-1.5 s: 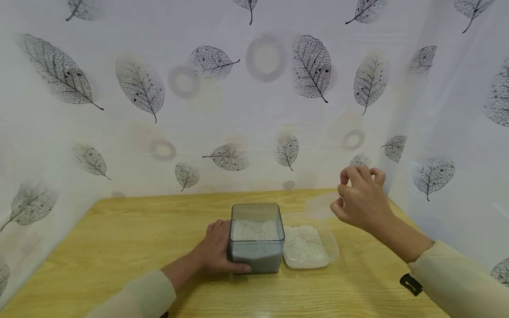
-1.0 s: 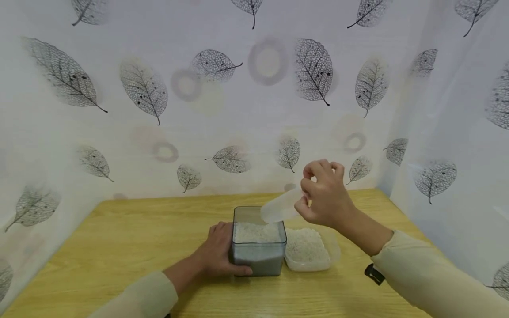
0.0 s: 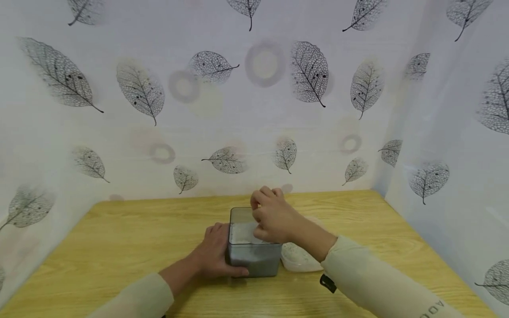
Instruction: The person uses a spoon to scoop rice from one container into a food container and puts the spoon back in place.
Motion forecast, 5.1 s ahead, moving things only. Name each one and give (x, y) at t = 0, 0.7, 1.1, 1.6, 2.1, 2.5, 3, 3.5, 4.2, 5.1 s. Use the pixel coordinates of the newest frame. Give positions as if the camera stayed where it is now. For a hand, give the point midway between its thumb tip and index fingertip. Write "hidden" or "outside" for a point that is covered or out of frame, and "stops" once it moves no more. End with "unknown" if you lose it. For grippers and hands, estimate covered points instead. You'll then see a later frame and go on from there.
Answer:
translucent plastic scoop: (248, 233) (249, 232) (252, 226) (256, 219) (269, 206) (292, 203) (315, 216) (318, 235) (298, 201) (247, 225)
right hand: (264, 228) (266, 225) (268, 220) (277, 215) (293, 206) (316, 207) (337, 220) (342, 227) (324, 196) (258, 209)

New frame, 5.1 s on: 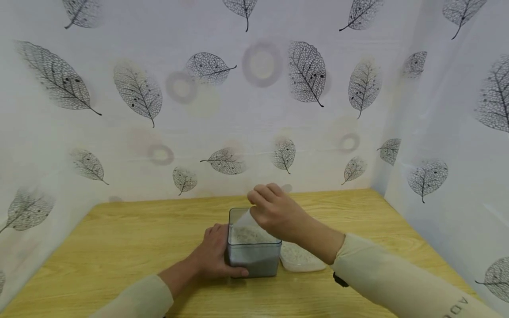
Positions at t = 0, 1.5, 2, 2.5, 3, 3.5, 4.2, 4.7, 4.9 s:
translucent plastic scoop: (246, 226) (249, 229) (253, 225) (256, 220) (262, 209) (290, 192) (301, 216) (299, 200) (291, 187)
right hand: (256, 210) (262, 220) (269, 217) (279, 215) (289, 207) (317, 196) (322, 213) (320, 192) (313, 180)

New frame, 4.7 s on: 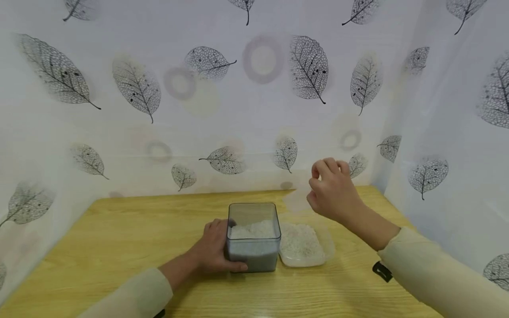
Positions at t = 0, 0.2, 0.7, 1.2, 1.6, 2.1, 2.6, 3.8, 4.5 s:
translucent plastic scoop: (298, 200) (290, 185) (259, 210) (251, 225) (251, 228) (251, 230) (250, 232) (255, 227) (257, 217)
right hand: (321, 192) (313, 179) (269, 196) (261, 217) (262, 218) (266, 219) (271, 222) (280, 220) (284, 213)

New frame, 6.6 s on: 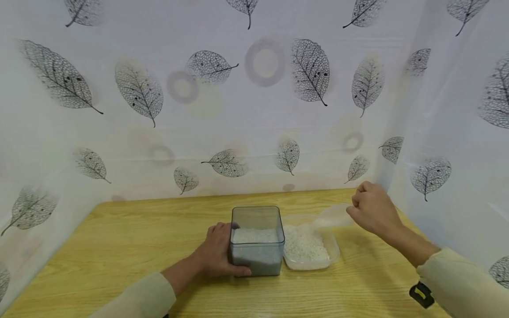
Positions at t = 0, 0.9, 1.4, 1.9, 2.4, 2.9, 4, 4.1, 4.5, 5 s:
translucent plastic scoop: (333, 217) (293, 199) (262, 216) (252, 229) (252, 233) (253, 232) (262, 219) (263, 217) (278, 208) (304, 208)
right hand: (356, 212) (322, 196) (285, 208) (272, 221) (269, 228) (271, 228) (285, 216) (287, 214) (302, 207) (328, 209)

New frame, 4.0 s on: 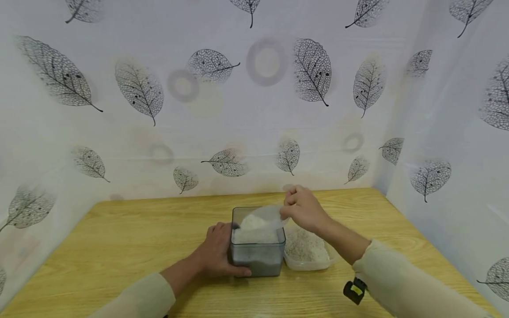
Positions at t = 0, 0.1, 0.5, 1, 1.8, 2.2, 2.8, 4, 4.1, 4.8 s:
translucent plastic scoop: (262, 219) (264, 217) (278, 208) (305, 208) (311, 236) (315, 231) (295, 199) (261, 231) (259, 232) (256, 237)
right hand: (286, 216) (287, 214) (303, 208) (329, 209) (335, 229) (337, 218) (321, 192) (278, 221) (277, 222) (274, 230)

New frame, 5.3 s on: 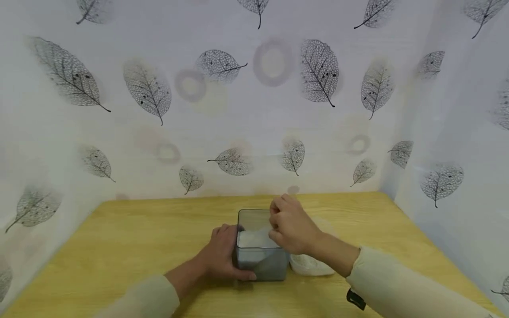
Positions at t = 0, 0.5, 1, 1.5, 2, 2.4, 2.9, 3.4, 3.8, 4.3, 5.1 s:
translucent plastic scoop: (259, 238) (260, 236) (263, 232) (266, 226) (277, 213) (304, 206) (333, 222) (353, 235) (357, 233) (336, 210) (262, 218)
right hand: (278, 231) (276, 232) (278, 230) (289, 223) (303, 211) (328, 206) (356, 220) (373, 232) (380, 223) (359, 202) (280, 211)

